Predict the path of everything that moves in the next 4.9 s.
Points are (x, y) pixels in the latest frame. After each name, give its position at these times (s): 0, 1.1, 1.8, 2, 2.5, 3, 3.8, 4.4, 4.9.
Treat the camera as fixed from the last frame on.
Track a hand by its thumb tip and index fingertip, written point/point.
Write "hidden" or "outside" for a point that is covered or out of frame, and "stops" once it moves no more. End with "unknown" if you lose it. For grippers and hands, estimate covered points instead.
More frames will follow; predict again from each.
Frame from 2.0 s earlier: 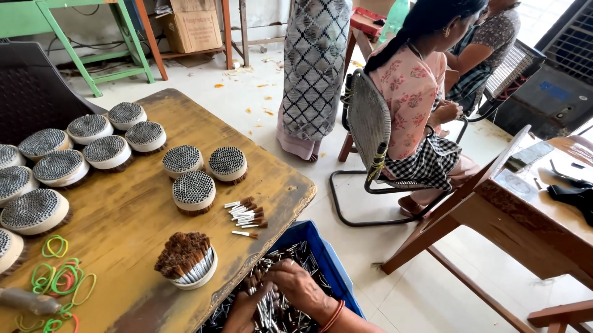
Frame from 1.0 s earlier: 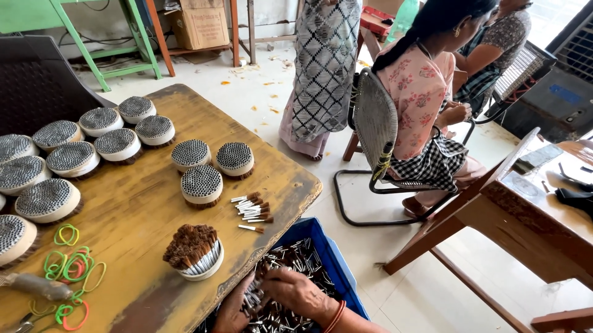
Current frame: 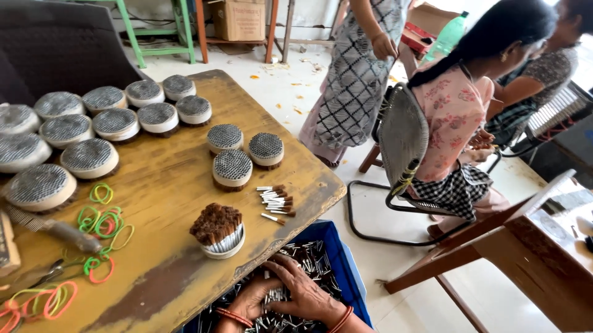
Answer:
handful of brown brush tips with metal ferrules: (274, 287) (277, 282) (270, 275) (275, 276) (275, 291) (277, 279) (271, 285) (270, 287) (276, 281)
left hand: (285, 281)/(287, 267) (291, 292)/(294, 282) (278, 281)/(270, 266) (280, 288)/(270, 259) (284, 285)/(281, 263) (283, 287)/(275, 264) (278, 279)/(281, 268) (274, 271)/(278, 263) (284, 282)/(281, 255)
right hand: (270, 307)/(268, 261) (271, 302)/(267, 267) (278, 289)/(273, 279) (279, 287)/(274, 273) (270, 313)/(268, 267) (280, 288)/(273, 275) (271, 311)/(266, 287) (288, 292)/(283, 283) (275, 308)/(271, 271)

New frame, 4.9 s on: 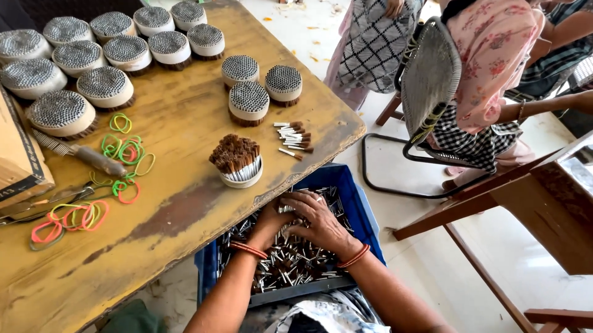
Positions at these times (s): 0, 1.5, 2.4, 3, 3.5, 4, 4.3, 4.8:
left hand: (295, 216)/(292, 192) (301, 225)/(302, 207) (299, 213)/(297, 194) (299, 218)/(297, 205) (293, 219)/(292, 203) (289, 201)/(285, 194) (300, 225)/(300, 207) (301, 221)/(296, 203)
right hand: (287, 233)/(284, 200) (284, 235)/(279, 196) (284, 232)/(278, 190) (294, 232)/(281, 195) (296, 213)/(292, 201) (294, 217)/(293, 207) (290, 236)/(281, 196) (289, 214)/(286, 205)

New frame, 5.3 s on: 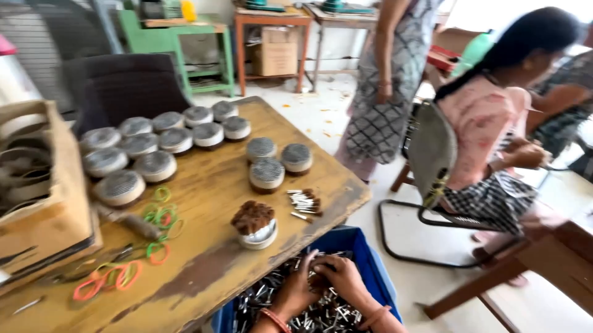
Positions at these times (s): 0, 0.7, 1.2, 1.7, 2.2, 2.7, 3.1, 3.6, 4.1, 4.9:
handful of brown brush tips with metal ferrules: (318, 276) (308, 283) (312, 276) (318, 279) (312, 272) (303, 283) (308, 286) (306, 280) (321, 274) (313, 266)
left hand: (324, 288)/(315, 250) (321, 286)/(314, 268) (327, 290)/(310, 256) (325, 299)/(313, 246) (324, 284)/(319, 267) (312, 282)/(312, 269) (317, 291)/(320, 278) (311, 284)/(307, 270) (328, 289)/(317, 248) (326, 277)/(322, 262)
right hand: (317, 269)/(315, 265) (304, 300)/(297, 262) (313, 271)/(312, 268) (313, 271)/(314, 271) (324, 258)/(323, 255) (302, 307)/(302, 255) (303, 307)/(294, 264) (305, 304)/(297, 259) (317, 265)/(317, 265) (319, 267)/(318, 256)

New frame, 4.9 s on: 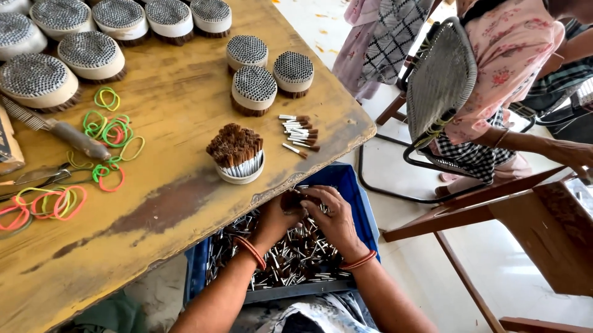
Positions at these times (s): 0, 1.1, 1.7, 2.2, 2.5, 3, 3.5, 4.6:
handful of brown brush tips with metal ferrules: (294, 201) (291, 205) (285, 207) (293, 216) (287, 212) (290, 210) (293, 220) (305, 212)
left hand: (305, 213)/(303, 197) (298, 213)/(296, 200) (294, 202)/(293, 194) (303, 221)/(307, 202) (292, 199)/(292, 191) (302, 210)/(306, 201) (304, 224)/(301, 207) (306, 228)/(303, 191)
right hand: (303, 205)/(303, 193) (299, 212)/(295, 204) (298, 217)/(299, 208) (289, 240)/(290, 192) (294, 228)/(288, 206) (307, 204)/(308, 200) (287, 243)/(279, 198) (306, 209)/(304, 205)

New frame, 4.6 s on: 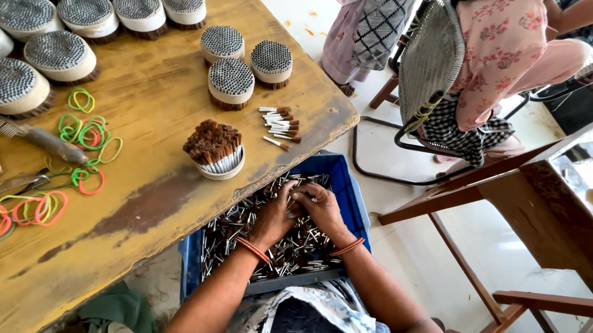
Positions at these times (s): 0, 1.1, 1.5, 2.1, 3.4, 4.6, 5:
handful of brown brush tips with metal ferrules: (296, 201) (278, 199) (286, 204) (282, 196) (183, 127) (188, 130) (169, 131)
left hand: (297, 217)/(293, 180) (285, 195)/(283, 188) (301, 221)/(303, 207) (291, 207)/(274, 150) (198, 127)/(201, 139) (211, 150)/(177, 81) (188, 126)/(193, 122)
right hand: (295, 197)/(294, 193) (296, 198)/(294, 189) (284, 231)/(279, 190) (287, 215)/(277, 180) (230, 157)/(223, 145) (184, 149)/(174, 121) (230, 129)/(230, 114)

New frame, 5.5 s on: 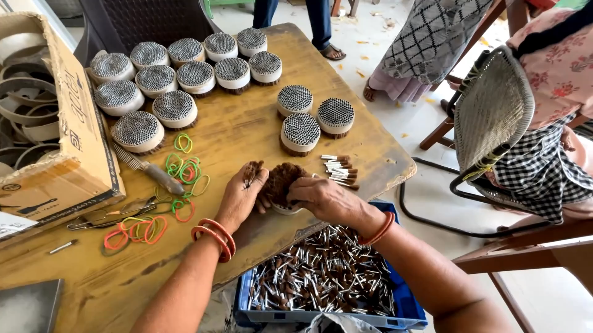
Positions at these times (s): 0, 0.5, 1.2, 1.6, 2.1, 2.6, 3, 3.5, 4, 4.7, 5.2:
handful of brown brush tips with metal ferrules: (252, 175) (251, 172) (291, 179) (288, 184) hidden hidden hidden hidden hidden hidden hidden
small pile of brown brush tips with white ferrules: (340, 171) (340, 171) (340, 171) (340, 171) (340, 171) (339, 171) (339, 171) (345, 175) (287, 187) (291, 188) hidden
left hand: (265, 170)/(266, 175) (267, 172)/(262, 171) (295, 207)/(263, 142) (298, 213)/(274, 144) (298, 210)/(277, 149) (297, 207)/(266, 145) (293, 200)/(263, 145) (294, 189)/(273, 144) (284, 201)/(282, 176) (273, 190)/(276, 184) (297, 205)/(262, 139)
right hand: (296, 207)/(288, 198) (293, 185)/(286, 161) (293, 187)/(285, 182) (301, 190)/(290, 190) (301, 200)/(293, 197) (309, 200)/(297, 149) (344, 188)/(330, 153) (349, 181)/(348, 170) (306, 195)/(295, 184) (308, 190)/(301, 183) (323, 207)/(311, 206)

